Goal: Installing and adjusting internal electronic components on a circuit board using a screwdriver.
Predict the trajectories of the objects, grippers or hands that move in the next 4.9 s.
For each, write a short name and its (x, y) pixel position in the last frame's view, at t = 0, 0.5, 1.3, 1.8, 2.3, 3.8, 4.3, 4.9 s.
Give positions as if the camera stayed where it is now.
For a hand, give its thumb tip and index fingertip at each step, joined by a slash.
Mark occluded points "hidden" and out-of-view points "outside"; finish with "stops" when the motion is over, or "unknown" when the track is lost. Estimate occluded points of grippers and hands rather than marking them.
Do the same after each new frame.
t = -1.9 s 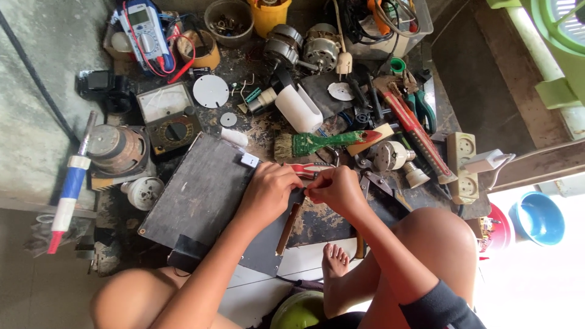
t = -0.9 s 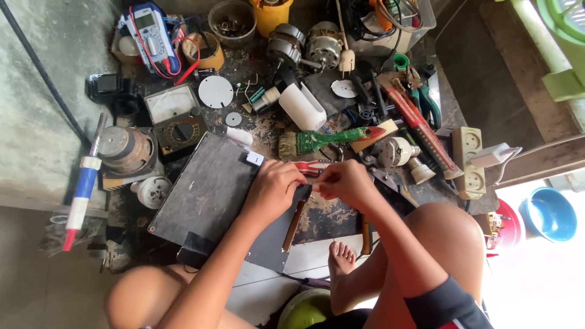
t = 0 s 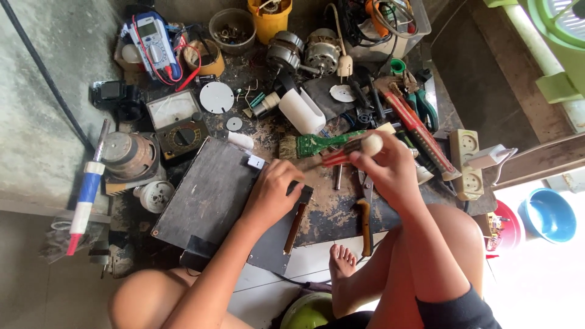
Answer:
red and white screwdriver with black starred grip: (342, 156) (362, 168) (353, 169) (351, 167) (352, 161) (346, 186) (352, 190) (346, 196)
left hand: (300, 186)/(302, 179) (304, 193)/(305, 191) (303, 192)/(306, 190) (305, 194)/(307, 192) (313, 192)/(313, 189) (315, 192)/(314, 191) (312, 191)/(317, 192) (313, 187)/(317, 192)
right hand: (353, 157)/(362, 137) (372, 160)/(381, 140) (362, 163)/(372, 141) (352, 154)/(376, 139) (335, 170)/(370, 126) (353, 196)/(394, 184) (355, 192)/(384, 183) (376, 220)/(359, 184)

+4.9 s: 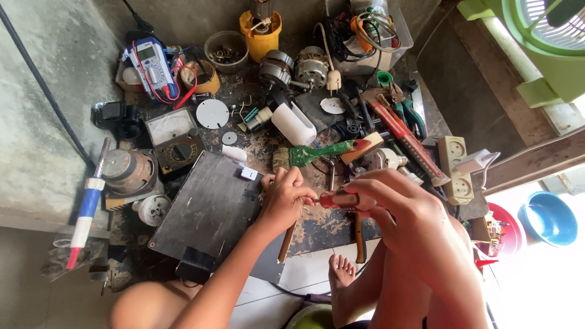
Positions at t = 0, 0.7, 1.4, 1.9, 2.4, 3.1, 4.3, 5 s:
red and white screwdriver with black starred grip: (336, 199) (340, 198) (344, 198) (359, 194) (353, 208) (418, 154) (416, 168) (337, 216)
black speaker box with pink patterned front: (216, 214) (216, 214) (216, 214) (216, 214) (227, 224) (236, 201) (249, 189) (239, 174)
left hand: (310, 194)/(314, 199) (318, 207)/(314, 200) (310, 200)/(316, 200) (299, 249)/(307, 200) (272, 264)/(293, 240) (240, 252)/(217, 210) (197, 179)/(189, 138) (196, 159)/(176, 134)
right hand: (367, 221)/(348, 187) (346, 184)/(374, 176) (361, 223)/(355, 190) (376, 166)/(404, 191) (354, 222)/(366, 190) (461, 150)/(445, 156) (460, 179)/(443, 159) (351, 237)/(362, 213)

